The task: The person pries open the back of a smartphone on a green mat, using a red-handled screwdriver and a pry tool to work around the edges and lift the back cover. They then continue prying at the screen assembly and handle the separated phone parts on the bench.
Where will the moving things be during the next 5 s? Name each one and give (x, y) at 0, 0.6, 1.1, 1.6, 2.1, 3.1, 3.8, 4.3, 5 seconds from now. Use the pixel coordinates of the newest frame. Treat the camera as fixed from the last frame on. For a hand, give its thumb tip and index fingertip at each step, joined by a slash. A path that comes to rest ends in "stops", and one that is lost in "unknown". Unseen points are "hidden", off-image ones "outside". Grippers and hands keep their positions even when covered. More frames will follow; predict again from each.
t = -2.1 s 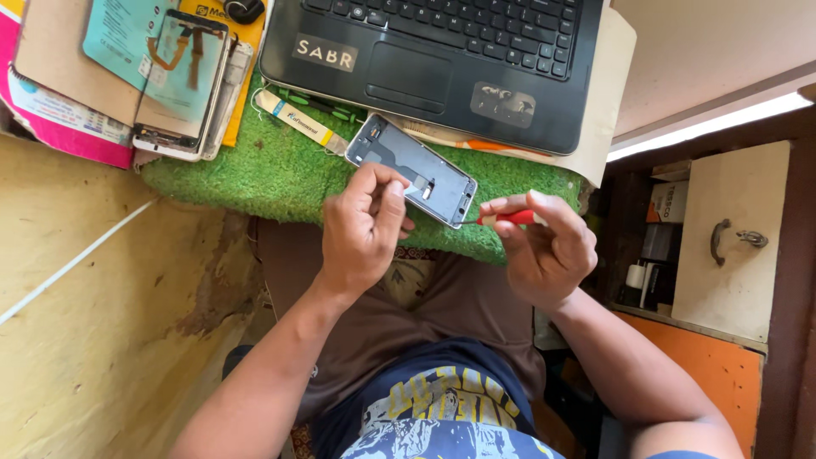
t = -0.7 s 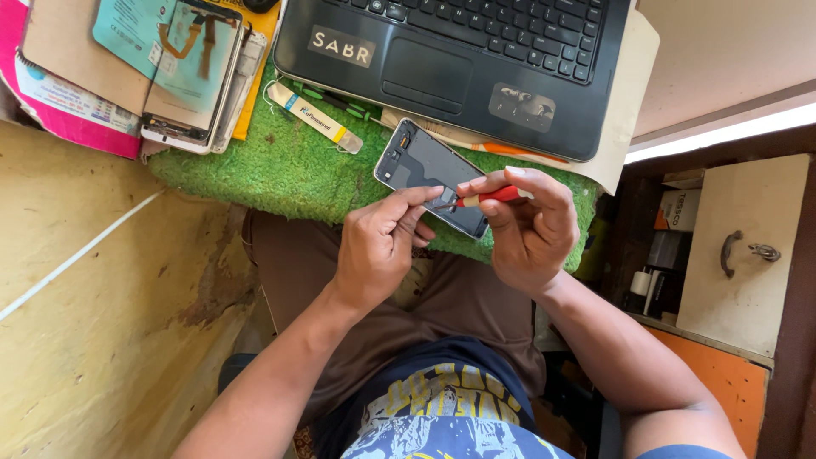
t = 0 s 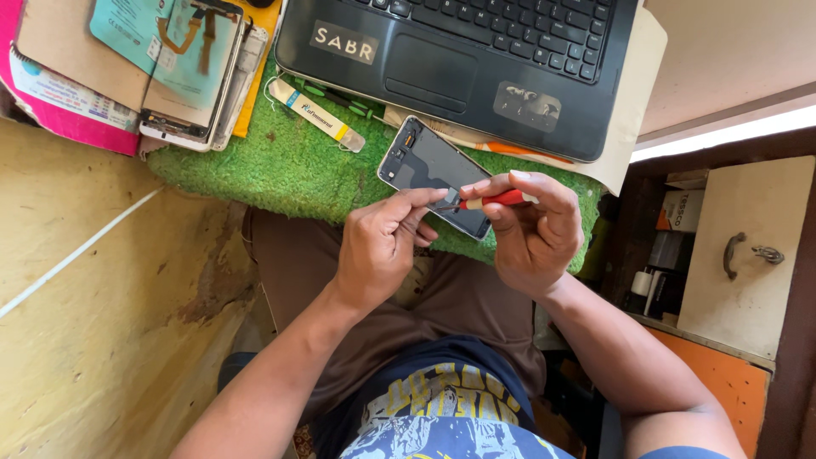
dark phone body with metal rim: (436, 177) (438, 177) (439, 176) (440, 176) (443, 173) (344, 40) (352, 27) stops
red-handled screwdriver: (498, 198) (501, 199) (493, 205) (466, 220) (495, 218) (555, 213) (510, 200) (512, 206) (509, 210)
phone screen assembly with orange flex cable: (192, 68) (192, 68) (192, 68) (192, 68) (192, 68) (192, 68) (192, 68) (205, 62) (213, 68)
left hand: (423, 206)/(442, 191) (424, 205)/(443, 191) (424, 204)/(441, 192) (424, 207)/(439, 189) (423, 204)/(440, 187) (341, 49)/(335, 26) (234, 98)/(176, 79) (230, 96)/(166, 66) (193, 38)/(175, 42)
right hand: (492, 207)/(520, 177) (494, 208)/(519, 179) (487, 208)/(506, 187) (462, 226)/(470, 223) (456, 224)/(458, 219) (532, 210)/(535, 168) (512, 217)/(485, 184) (510, 220)/(487, 191) (508, 224)/(484, 196)

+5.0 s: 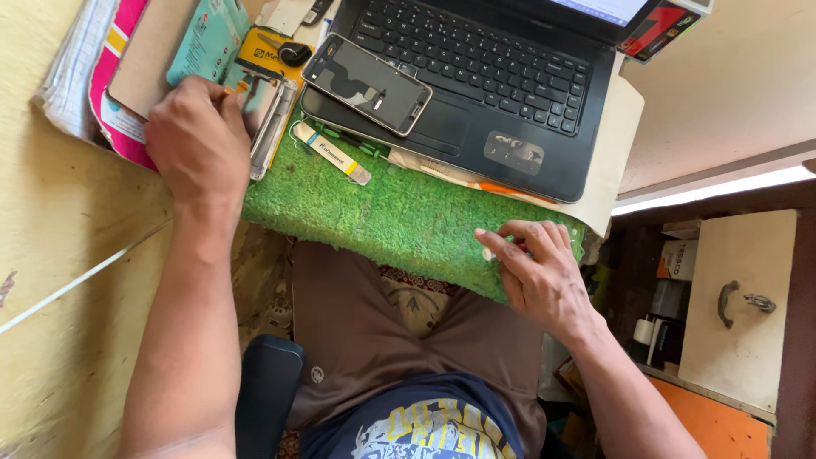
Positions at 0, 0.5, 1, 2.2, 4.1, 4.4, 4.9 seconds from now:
red-handled screwdriver: (505, 249) (502, 248) (476, 266) (284, 275) hidden (548, 275) (506, 285)
phone screen assembly with orange flex cable: (249, 112) (236, 144) (254, 126) (332, 91) (431, 208) (427, 212) (447, 228)
left hand: (235, 89)/(219, 92) (196, 55)/(181, 67) outside/(219, 17) (271, 50)/(254, 59) (385, 232)/(372, 158) (390, 245)/(379, 180) (447, 272)/(441, 195)
right hand: (505, 262)/(481, 234) (505, 263)/(480, 233) (456, 269)/(433, 240) (282, 263)/(264, 198) unknown

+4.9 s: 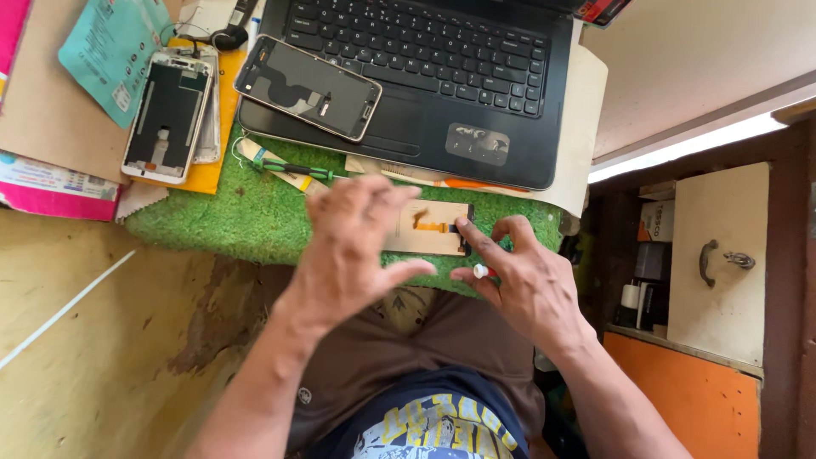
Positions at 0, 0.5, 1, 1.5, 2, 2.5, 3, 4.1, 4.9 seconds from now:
red-handled screwdriver: (490, 273) (513, 274) (509, 290) (498, 304) (556, 254) (497, 231) (507, 225) stops
phone screen assembly with orange flex cable: (420, 227) (419, 235) (414, 240) (412, 247) (412, 252) (410, 247) (406, 248) (407, 252) (405, 256)
small metal pry blade with blue end: (500, 251) (500, 251) (500, 251) (500, 251) (500, 251) (500, 251) (495, 255) (476, 253) (483, 249)
left hand: (428, 270)/(410, 191) (437, 246)/(437, 229) (432, 249)/(432, 235) (444, 272)/(457, 242) (450, 289)/(455, 252) (446, 283)/(454, 249) (441, 283)/(445, 248) (445, 288)/(449, 253) (436, 295)/(457, 259)
right hand: (457, 279)/(459, 220) (462, 276)/(481, 220) (464, 275)/(473, 243) (466, 284)/(462, 261) (553, 255)/(568, 244) (505, 249)/(506, 242) (505, 280)/(504, 263) (496, 279)/(492, 265) (504, 268)/(496, 257)

